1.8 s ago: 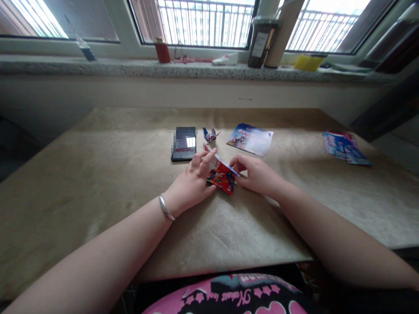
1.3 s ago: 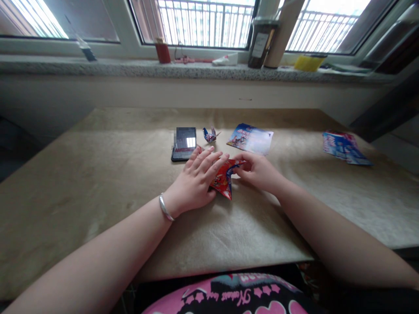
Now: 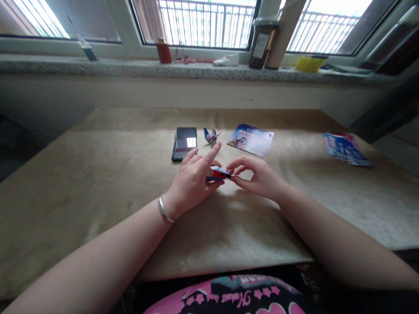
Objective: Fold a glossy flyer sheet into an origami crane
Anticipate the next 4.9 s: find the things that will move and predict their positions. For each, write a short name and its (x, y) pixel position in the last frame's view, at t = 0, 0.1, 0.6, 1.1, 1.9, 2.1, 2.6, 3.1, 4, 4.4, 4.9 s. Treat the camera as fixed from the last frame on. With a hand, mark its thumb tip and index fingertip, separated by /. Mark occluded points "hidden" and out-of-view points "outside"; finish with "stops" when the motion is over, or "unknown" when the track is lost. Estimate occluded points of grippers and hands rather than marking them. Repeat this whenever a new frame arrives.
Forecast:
partly folded glossy flyer sheet: (219, 174) (218, 173) (222, 168) (223, 168) (226, 164) (226, 165) (226, 163) (227, 164) (228, 166) stops
left hand: (221, 180)/(221, 144) (221, 178)/(219, 144) (222, 176)/(227, 159) (224, 174)/(227, 164) (221, 171)/(222, 163) (220, 171)/(221, 163) (221, 172)/(220, 156) (220, 171)/(223, 165) (221, 172)/(226, 167) (222, 172)/(225, 167) (220, 171)/(222, 167)
right hand: (231, 179)/(228, 172) (231, 180)/(227, 170) (233, 171)/(230, 165) (234, 171)/(230, 169) (236, 167)/(235, 165) (236, 167)/(235, 166) (236, 167)/(237, 165) (236, 167)/(237, 166) (235, 169)/(236, 168) (237, 168)/(236, 169) (239, 168)/(238, 168)

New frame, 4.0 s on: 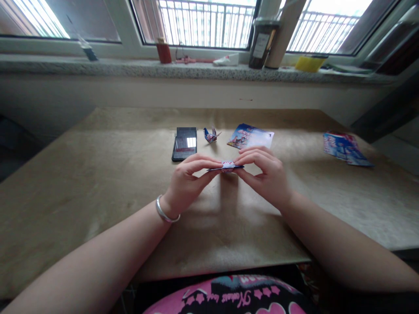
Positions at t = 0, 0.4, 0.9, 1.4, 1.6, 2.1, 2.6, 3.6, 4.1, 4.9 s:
partly folded glossy flyer sheet: (227, 167) (228, 167) (228, 170) (226, 171) stops
left hand: (220, 172)/(225, 167) (221, 172)/(224, 167) (219, 171)/(221, 167) (221, 173)/(224, 172) (222, 174)/(224, 173) (226, 177)/(225, 175) (226, 177)/(224, 177) (220, 176)/(220, 180) stops
right hand: (235, 169)/(235, 168) (236, 169)/(235, 170) (238, 168)/(237, 168) (234, 174)/(233, 173) (235, 174)/(234, 175) (231, 176)/(231, 177) (231, 177)/(230, 178) (234, 177)/(233, 178) (231, 177)/(229, 177) (235, 176)/(232, 177)

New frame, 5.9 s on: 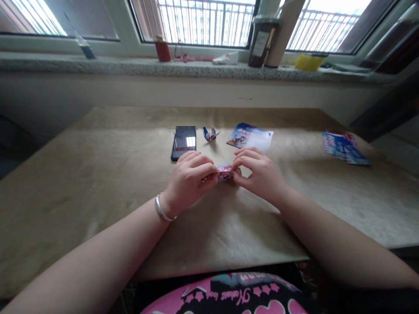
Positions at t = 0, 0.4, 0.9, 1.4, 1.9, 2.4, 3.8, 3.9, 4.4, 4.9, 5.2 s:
partly folded glossy flyer sheet: (225, 174) (224, 169) (224, 171) (222, 157) (224, 167) (224, 163) (223, 170) (221, 173) (224, 172) (225, 168) (225, 168)
left hand: (220, 174)/(217, 177) (223, 176)/(220, 178) (221, 174)/(220, 168) (207, 162)/(213, 160) (211, 173)/(222, 175) (213, 168)/(223, 169) (219, 173)/(219, 169) (212, 165)/(219, 170) (212, 170)/(214, 170) (214, 172)/(213, 172) (213, 174)/(209, 171)
right hand: (235, 172)/(233, 173) (233, 174)/(231, 176) (236, 170)/(234, 172) (238, 164)/(236, 166) (232, 171)/(229, 154) (234, 168)/(232, 153) (232, 170)/(232, 166) (230, 172)/(230, 167) (234, 175)/(234, 164) (235, 170)/(239, 174) (235, 174)/(241, 176)

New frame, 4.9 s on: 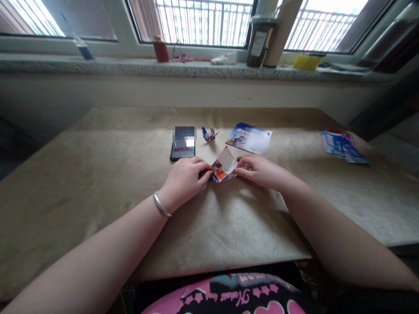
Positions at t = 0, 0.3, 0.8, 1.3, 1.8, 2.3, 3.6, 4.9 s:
left hand: (212, 172)/(212, 172) (212, 174)/(208, 171) (210, 175)/(213, 163) (208, 175)/(213, 163) (208, 175)/(215, 163) (210, 174)/(215, 165) (212, 173)/(214, 163) (212, 174)/(216, 160)
right hand: (233, 170)/(237, 173) (233, 174)/(239, 176) (232, 169)/(234, 158) (233, 163)/(237, 158) (234, 165)/(236, 151) (236, 165)/(234, 157) (235, 164)/(226, 153) (233, 162)/(233, 157)

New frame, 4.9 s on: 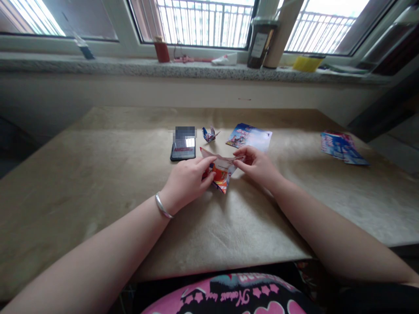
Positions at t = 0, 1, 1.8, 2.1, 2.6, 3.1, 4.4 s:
left hand: (213, 173)/(217, 160) (227, 195)/(226, 179) (220, 184)/(225, 178) (216, 182)/(223, 176) (218, 187)/(225, 182) stops
right hand: (234, 162)/(233, 156) (234, 162)/(234, 162) (232, 171)/(227, 166) (238, 170)/(227, 165) (238, 163)/(232, 165) (234, 168)/(228, 168) (240, 165)/(237, 167)

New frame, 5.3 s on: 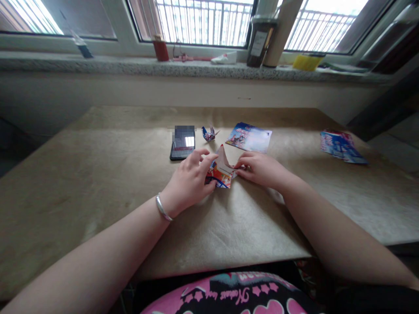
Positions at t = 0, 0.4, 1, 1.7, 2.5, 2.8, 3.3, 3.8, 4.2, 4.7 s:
left hand: (213, 179)/(217, 158) (213, 178)/(210, 171) (211, 179)/(208, 172) (208, 178)/(208, 174) (208, 179)/(208, 176) (208, 179)/(209, 178) (212, 178)/(210, 176) (211, 178)/(210, 175) (212, 177)/(214, 171) (221, 174)/(216, 167)
right hand: (237, 171)/(235, 171) (235, 171)/(231, 169) (233, 172)/(234, 169) (231, 174)/(229, 170) (228, 177)/(226, 172) (227, 177)/(224, 171) (228, 178)/(224, 175) (227, 174)/(226, 158) (226, 174)/(224, 161) (225, 171)/(228, 166)

